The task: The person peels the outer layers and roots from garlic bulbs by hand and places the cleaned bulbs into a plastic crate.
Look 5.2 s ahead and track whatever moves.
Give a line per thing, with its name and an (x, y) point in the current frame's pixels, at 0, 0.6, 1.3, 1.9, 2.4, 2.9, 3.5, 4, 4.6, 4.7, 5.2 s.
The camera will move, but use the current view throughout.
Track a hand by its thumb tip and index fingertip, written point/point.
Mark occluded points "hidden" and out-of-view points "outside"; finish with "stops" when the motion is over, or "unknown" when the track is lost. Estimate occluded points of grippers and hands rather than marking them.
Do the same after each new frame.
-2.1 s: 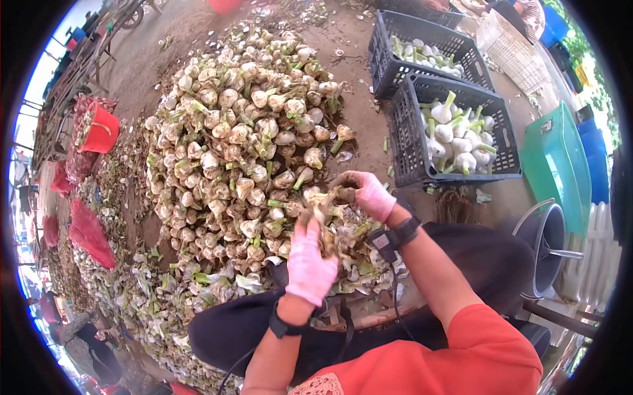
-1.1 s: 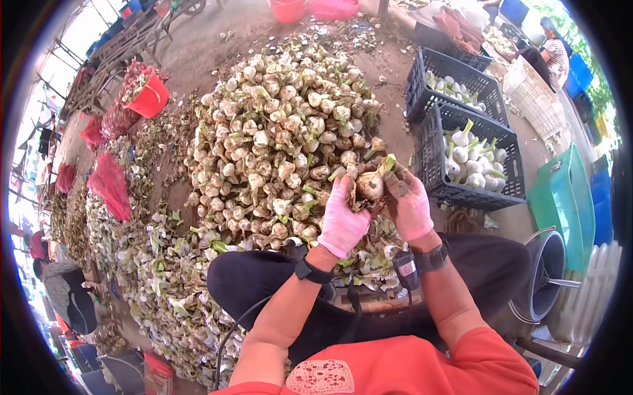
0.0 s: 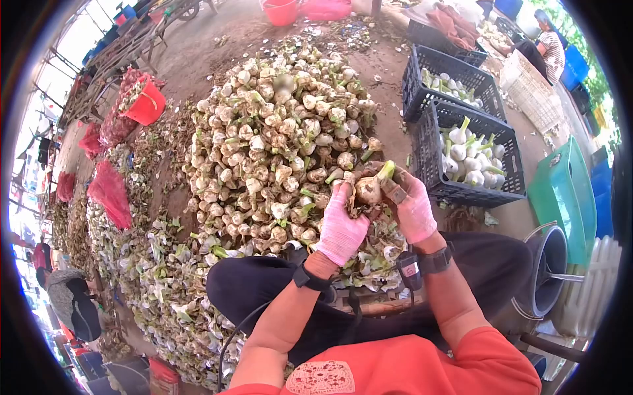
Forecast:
garlic bulb with green stem: (369, 190) (360, 200) (363, 207) (362, 201) (362, 202) (355, 209) (373, 201) hidden hidden hidden hidden
garlic bulb with short stem: hidden hidden hidden hidden hidden hidden hidden hidden (343, 189) (346, 189) (354, 183)
left hand: (366, 204)/(358, 178) (334, 180)/(336, 182) (352, 185)/(351, 177) (347, 183)/(350, 167) (369, 192)/(369, 180) (332, 179)/(346, 167) (350, 197)/(344, 173) (318, 184)/(317, 176) (344, 212)/(328, 187) (343, 213)/(329, 184) (350, 200)/(341, 169)
right hand: (386, 177)/(377, 169) (382, 202)/(377, 196) (382, 205)/(378, 199) (380, 201)/(374, 198) (379, 208)/(376, 208) (371, 233)/(369, 229) (381, 194)/(372, 185) (365, 176)/(360, 169) (349, 189)/(342, 181) (351, 194)/(343, 181) (362, 174)/(352, 169)

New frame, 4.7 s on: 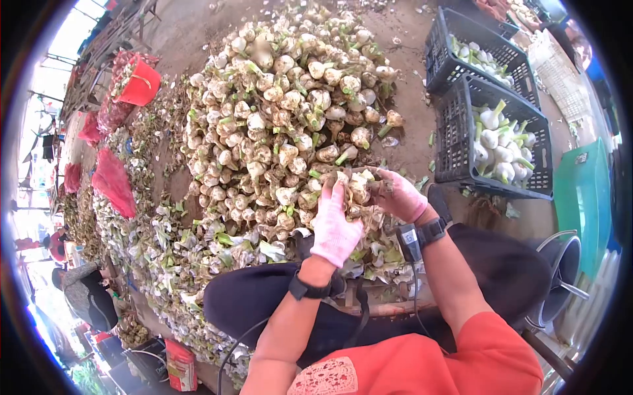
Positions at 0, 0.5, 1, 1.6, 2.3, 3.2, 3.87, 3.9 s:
garlic bulb with short stem: (360, 186) (370, 190) (372, 192) (372, 202) (385, 208) (399, 223) stops
left hand: (355, 216)/(339, 179) (363, 207)/(354, 171) (378, 213)/(361, 170) (380, 222)/(364, 181) (402, 232)/(381, 181) (390, 249)/(396, 194) (382, 238)/(395, 206) (382, 240)/(396, 207)
right hand: (366, 192)/(357, 175) (381, 184)/(367, 171) (399, 192)/(393, 181) (403, 194)/(397, 194) (404, 208)/(403, 194) (434, 213)/(426, 187) (424, 214)/(422, 203) (424, 212)/(422, 200)

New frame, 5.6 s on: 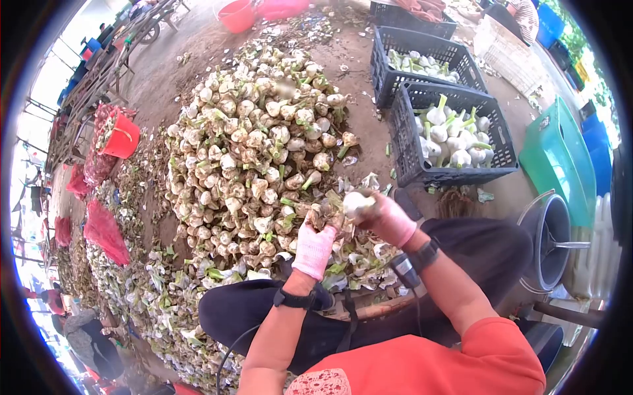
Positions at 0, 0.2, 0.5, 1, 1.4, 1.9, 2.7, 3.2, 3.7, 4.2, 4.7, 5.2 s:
garlic bulb with short stem: (356, 204) (423, 94) hidden hidden hidden hidden hidden hidden hidden hidden hidden hidden
garlic bulb with green stem: (349, 139) (349, 139) (349, 139) (334, 175) (317, 197) (320, 202) (332, 212) (324, 213) (334, 210) (335, 213) hidden hidden
left hand: (338, 221)/(333, 211) (344, 223)/(339, 210) (353, 236)/(347, 218) (335, 233)/(315, 208) (329, 215)/(305, 187) (322, 207)/(314, 183) (326, 202)/(316, 187) (299, 199)/(300, 176) (324, 213)/(332, 194) (301, 193)/(312, 178) (300, 198)/(296, 185) (327, 215)/(314, 197)
right hand: (367, 204)/(357, 187) (401, 133)/(401, 123) (368, 142)/(361, 128) (334, 168)/(332, 161) (319, 190)/(315, 176) (335, 186)/(327, 173) (344, 204)/(337, 194) (362, 219)/(358, 212) (357, 215)/(357, 206) (348, 233)/(343, 203) (390, 152)/(385, 145) (335, 168)/(330, 162)

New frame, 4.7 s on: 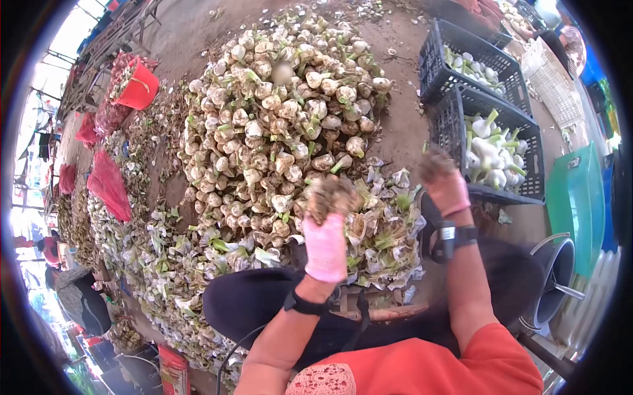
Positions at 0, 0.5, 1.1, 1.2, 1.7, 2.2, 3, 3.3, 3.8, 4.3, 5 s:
garlic bulb with green stem: (355, 146) (353, 156) (381, 201) (378, 206) (373, 214) (379, 209) (403, 229) (393, 240) (395, 234) (488, 158) hidden
left hand: (345, 196)/(340, 179) (365, 216)/(352, 192) (377, 220)/(366, 180) (374, 224)/(369, 184) (381, 231)/(373, 191) (366, 208)/(373, 187) (403, 255)/(397, 205) (382, 236)/(394, 213) (384, 245)/(388, 203) (406, 254)/(403, 227) (372, 241)/(365, 217)
right hand: (438, 159)/(433, 149) (370, 157)/(365, 149) (403, 186)/(390, 163) (395, 187)/(388, 167) (398, 201)/(390, 182) (417, 207)/(410, 195) (424, 230)/(422, 216) (418, 223)/(418, 214) (416, 234)/(407, 205) (485, 166)/(475, 154) (344, 172)/(343, 165)

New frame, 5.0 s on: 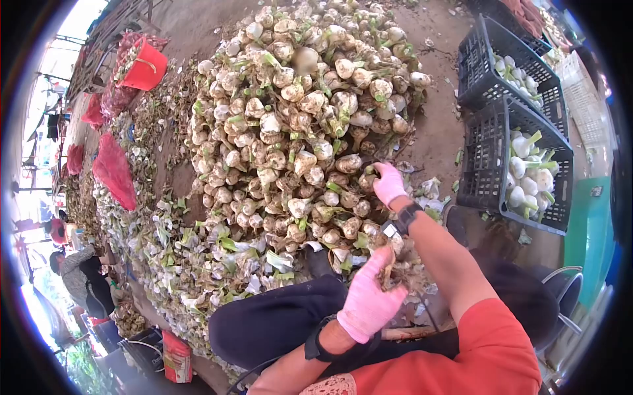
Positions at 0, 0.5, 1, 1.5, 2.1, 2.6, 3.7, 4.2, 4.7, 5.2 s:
small garlic bulb with long stem: (369, 180) (433, 300) (366, 361) (381, 354) (463, 363) (455, 357) (539, 245) hidden hidden hidden
large garlic bulb with thick stem: (348, 164) (348, 164) (348, 164) (348, 164) (348, 164) (348, 164) (348, 164) (347, 163) (396, 226) (410, 260)
left hand: (401, 278)/(397, 250) (406, 264)/(402, 225) (396, 276)/(391, 238) (408, 269)/(405, 238) (441, 310)/(445, 265) (424, 303)/(438, 274) (429, 288)/(430, 271) (421, 293)/(414, 254) (415, 290)/(403, 242) (371, 250)/(397, 228)
right hand: (372, 178)/(371, 169) (427, 223)/(413, 217) (416, 262)/(405, 248) (434, 261)/(434, 257) (462, 301)/(467, 269) (463, 276)/(464, 268) (518, 220)/(511, 201) (355, 173)/(351, 152) (400, 214)/(396, 201) (423, 249)/(410, 223)

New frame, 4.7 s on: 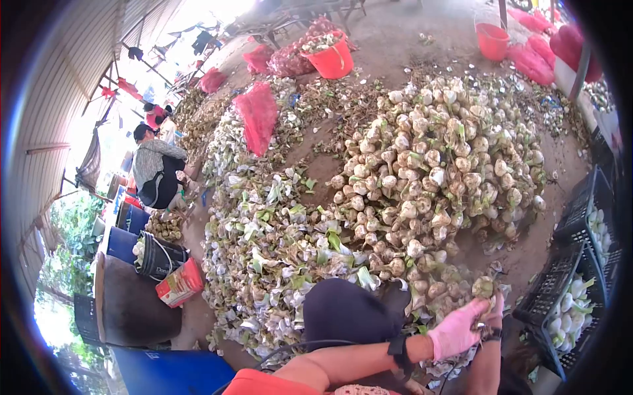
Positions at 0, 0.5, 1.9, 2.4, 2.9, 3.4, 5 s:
large garlic bulb with thick stem: (483, 294) (501, 312) (509, 330) (511, 353) (508, 349) (506, 369) (554, 327)
left hand: (482, 335)/(490, 300) (491, 282)/(505, 278) (499, 331)/(512, 303) (489, 359)/(509, 321) (498, 339)/(506, 320) (486, 355)/(503, 341) (495, 295)/(498, 283)
right hand: (479, 294)/(481, 284) (502, 308)/(502, 289) (518, 336)/(522, 323) (509, 341)/(522, 320) (512, 346)/(516, 337) (476, 351)/(476, 341) (537, 330)/(545, 315)

